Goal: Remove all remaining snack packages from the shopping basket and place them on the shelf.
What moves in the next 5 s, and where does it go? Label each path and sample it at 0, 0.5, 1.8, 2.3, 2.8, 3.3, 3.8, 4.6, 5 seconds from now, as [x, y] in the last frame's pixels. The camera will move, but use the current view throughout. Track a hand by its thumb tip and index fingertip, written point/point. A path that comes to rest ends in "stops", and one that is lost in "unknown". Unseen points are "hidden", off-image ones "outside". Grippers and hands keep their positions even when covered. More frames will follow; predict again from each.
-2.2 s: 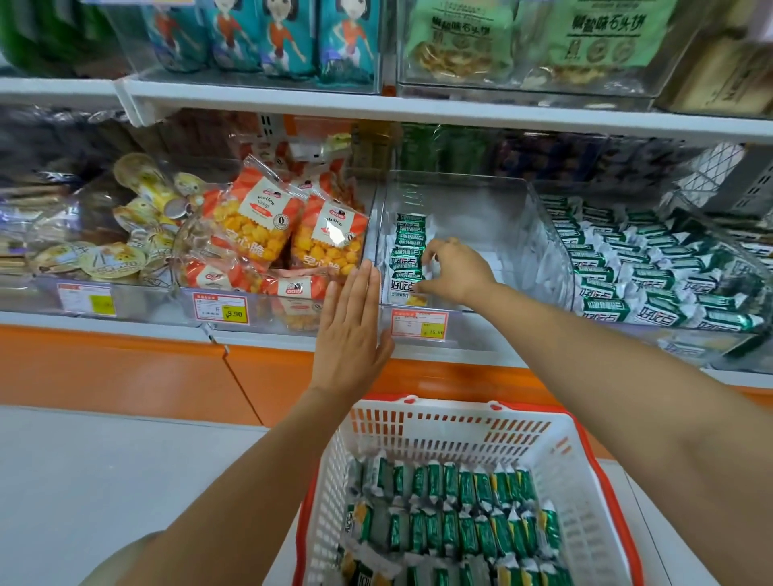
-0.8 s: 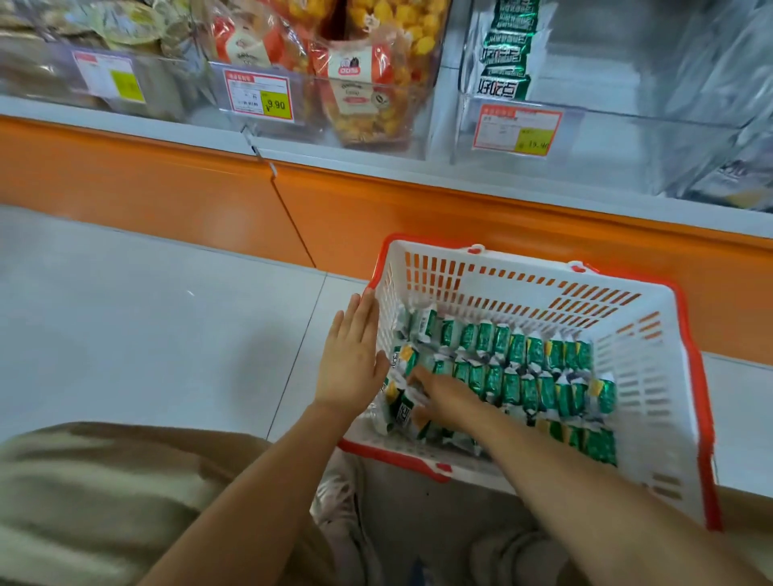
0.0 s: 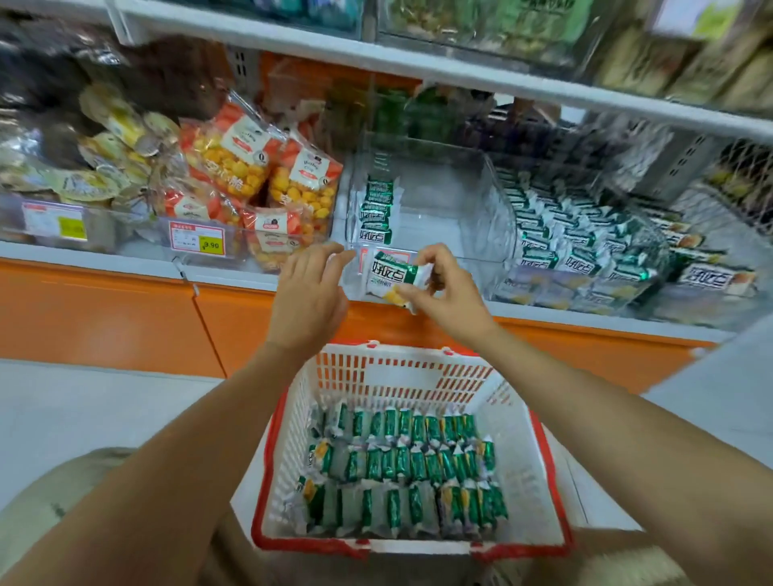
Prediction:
green and white snack packet: [396, 277] [383, 229] [374, 233] stops
green and white snack packet: [320, 457] [320, 457] [320, 457] [320, 457] [319, 456] [322, 463] [352, 368] [389, 222] [375, 239]
left hand: [334, 287]/[345, 254] [344, 263]/[343, 216] [335, 295]/[339, 241] [305, 429]/[296, 381] [296, 451]/[289, 405] [292, 453]/[291, 408] [352, 375]/[339, 369] [350, 252]/[345, 215] [345, 266]/[341, 218]
right hand: [399, 286]/[416, 270] [389, 234]/[399, 216] [378, 240]/[379, 229] [348, 416]/[347, 411] [313, 482]/[319, 469] [326, 463]/[326, 448] [372, 385]/[375, 364] [398, 226]/[403, 211] [383, 242]/[384, 244]

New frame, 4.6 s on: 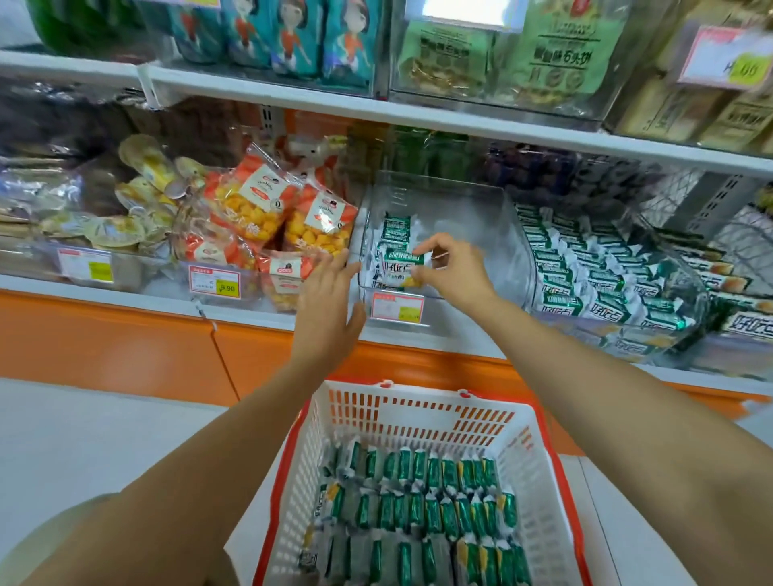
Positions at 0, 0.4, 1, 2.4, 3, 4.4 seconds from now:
green and white snack packet: [401, 267] [393, 283] stops
green and white snack packet: hidden hidden hidden [342, 460] [384, 408] [431, 256]
left hand: [362, 297]/[357, 260] [357, 310]/[354, 262] [323, 399]/[329, 361] [315, 478]/[310, 456] [377, 419]/[374, 397] [376, 300]/[379, 275]
right hand: [411, 270]/[416, 256] [396, 284]/[397, 286] [358, 339]/[353, 339] [362, 471]/[368, 471] [395, 414]/[404, 377] [427, 268]/[437, 252]

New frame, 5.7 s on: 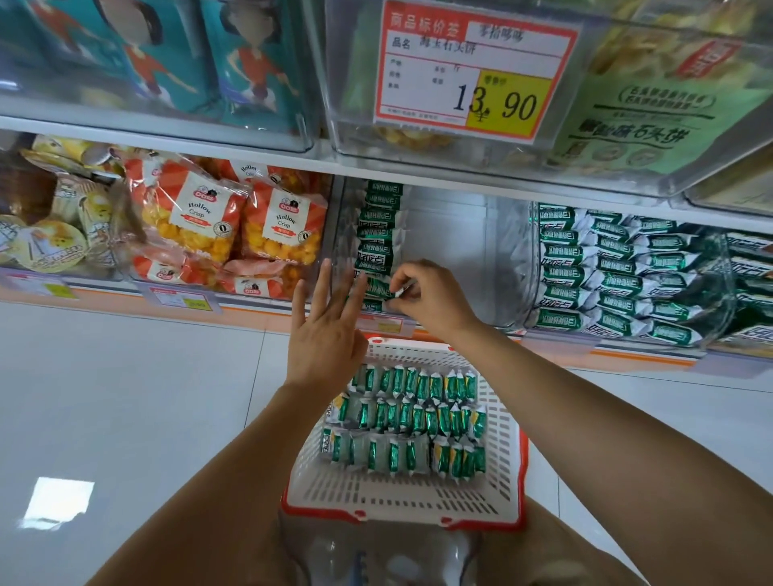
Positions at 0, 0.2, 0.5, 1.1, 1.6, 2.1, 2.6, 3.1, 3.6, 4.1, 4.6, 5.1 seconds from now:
green and white snack packet: [400, 290] [392, 288] [375, 285] [376, 282] [375, 286] [373, 286] [380, 285] [372, 269] stops
left hand: [358, 328]/[358, 272] [362, 322]/[356, 268] [369, 321]/[352, 264] [372, 323]/[366, 280] [372, 323]/[364, 287] [367, 322]/[364, 284] [386, 323]/[374, 285] [396, 313]/[373, 285] [388, 321]/[370, 288] [337, 382]/[331, 348] [321, 397]/[309, 363] [319, 393]/[307, 362]
right hand: [388, 306]/[393, 293] [382, 300]/[391, 294] [378, 295]/[396, 296] [390, 299]/[392, 303] [389, 296]/[391, 296] [389, 279]/[398, 280] [391, 265]/[394, 267] [388, 269]/[389, 267] [397, 268]/[401, 253] [361, 360]/[358, 353] [363, 383]/[364, 375] [340, 389]/[345, 377]

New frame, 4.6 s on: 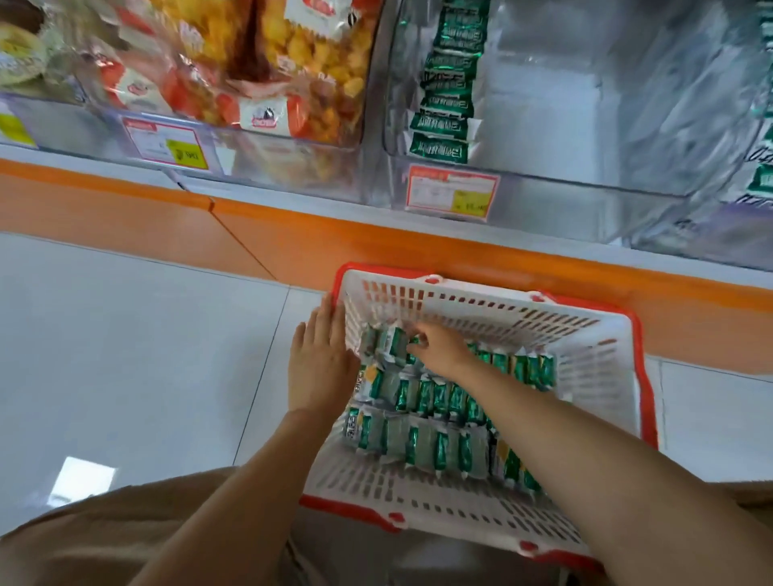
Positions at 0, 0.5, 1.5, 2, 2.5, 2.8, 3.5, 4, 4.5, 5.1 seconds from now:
green and white snack packet: [394, 342] [388, 341] [438, 324] [450, 294] [554, 80] [574, 38] [529, 44] [526, 40] stops
left hand: [351, 348]/[339, 301] [349, 344]/[336, 301] [439, 339]/[427, 310] [438, 319]/[441, 309] [450, 149]/[446, 76] [445, 83]/outside [449, 80]/[418, 6] [447, 85]/[417, 9] [437, 129]/[412, 45] [354, 337]/[353, 304]
right hand: [407, 344]/[407, 336] [375, 356]/[381, 345] [455, 309]/[452, 310] [468, 318]/[477, 272] [562, 100]/[598, 45] [573, 45]/[601, 2] [531, 49]/[550, 23] [530, 46]/[549, 37] [520, 37]/[532, 20] [405, 281]/[406, 286]

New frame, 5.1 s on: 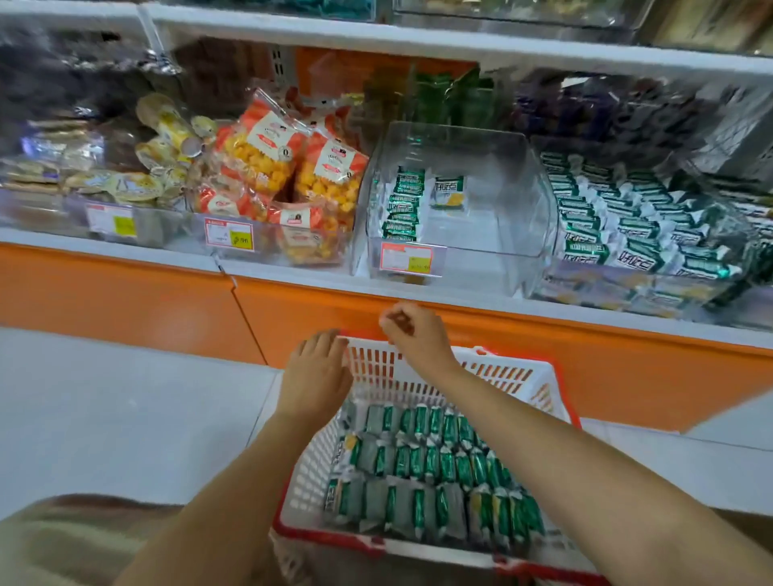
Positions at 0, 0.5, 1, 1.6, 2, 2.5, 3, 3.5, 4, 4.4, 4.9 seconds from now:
green and white snack packet: [350, 451] [351, 450] [347, 463] [356, 398] [382, 334] [458, 190] [451, 199] stops
left hand: [342, 371]/[342, 347] [320, 403]/[321, 365] [319, 401]/[322, 364] [337, 391]/[328, 368] [378, 333]/[372, 336] [395, 223]/[386, 187] [390, 216]/[379, 176] [387, 216]/[377, 176] [391, 221]/[382, 190] [363, 294]/[362, 272] [331, 393]/[320, 359]
right hand: [380, 318]/[381, 322] [355, 438]/[358, 436] [345, 450]/[350, 445] [358, 402]/[368, 386] [398, 337]/[402, 317] [466, 196]/[478, 176] [460, 204]/[466, 187] [458, 203]/[467, 187] [450, 196]/[454, 182] [414, 235]/[411, 228] [384, 404]/[381, 401]

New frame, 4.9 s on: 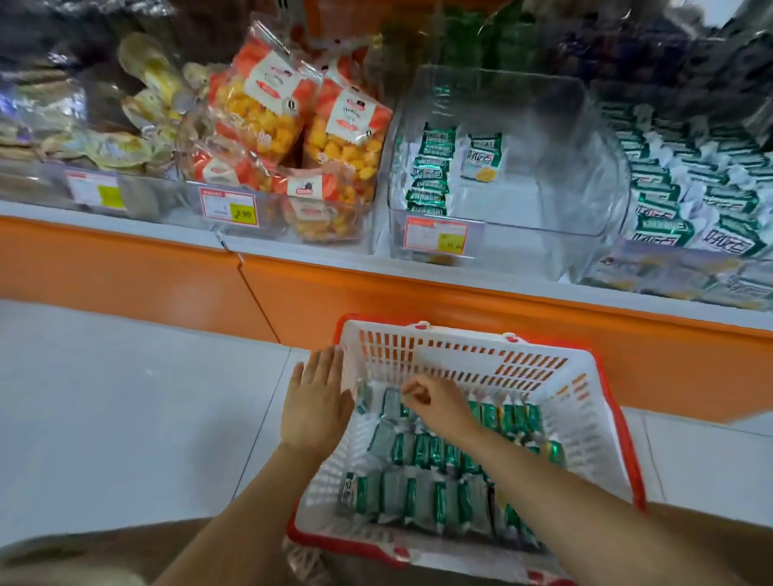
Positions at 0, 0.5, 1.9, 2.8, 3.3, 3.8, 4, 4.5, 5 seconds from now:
green and white snack packet: [440, 503] [412, 491] [500, 143] [481, 167] stops
green and white snack packet: [415, 499] [415, 499] [415, 499] [415, 499] [415, 499] [415, 499] [415, 499] [390, 491] [402, 476]
left hand: [348, 385]/[335, 346] [342, 397]/[330, 356] [421, 207]/[416, 160] [418, 200]/[402, 154] [416, 213]/[402, 161] [367, 355]/[365, 343] [346, 400]/[341, 358] [340, 416]/[328, 367] [339, 417]/[327, 374]
right hand: [405, 395]/[402, 392] [409, 468]/[421, 475] [500, 149]/[530, 144] [489, 168]/[511, 158] [483, 150]/[500, 130] [412, 297]/[413, 293] [404, 377]/[404, 373] [384, 480]/[385, 464] [397, 450]/[404, 449]

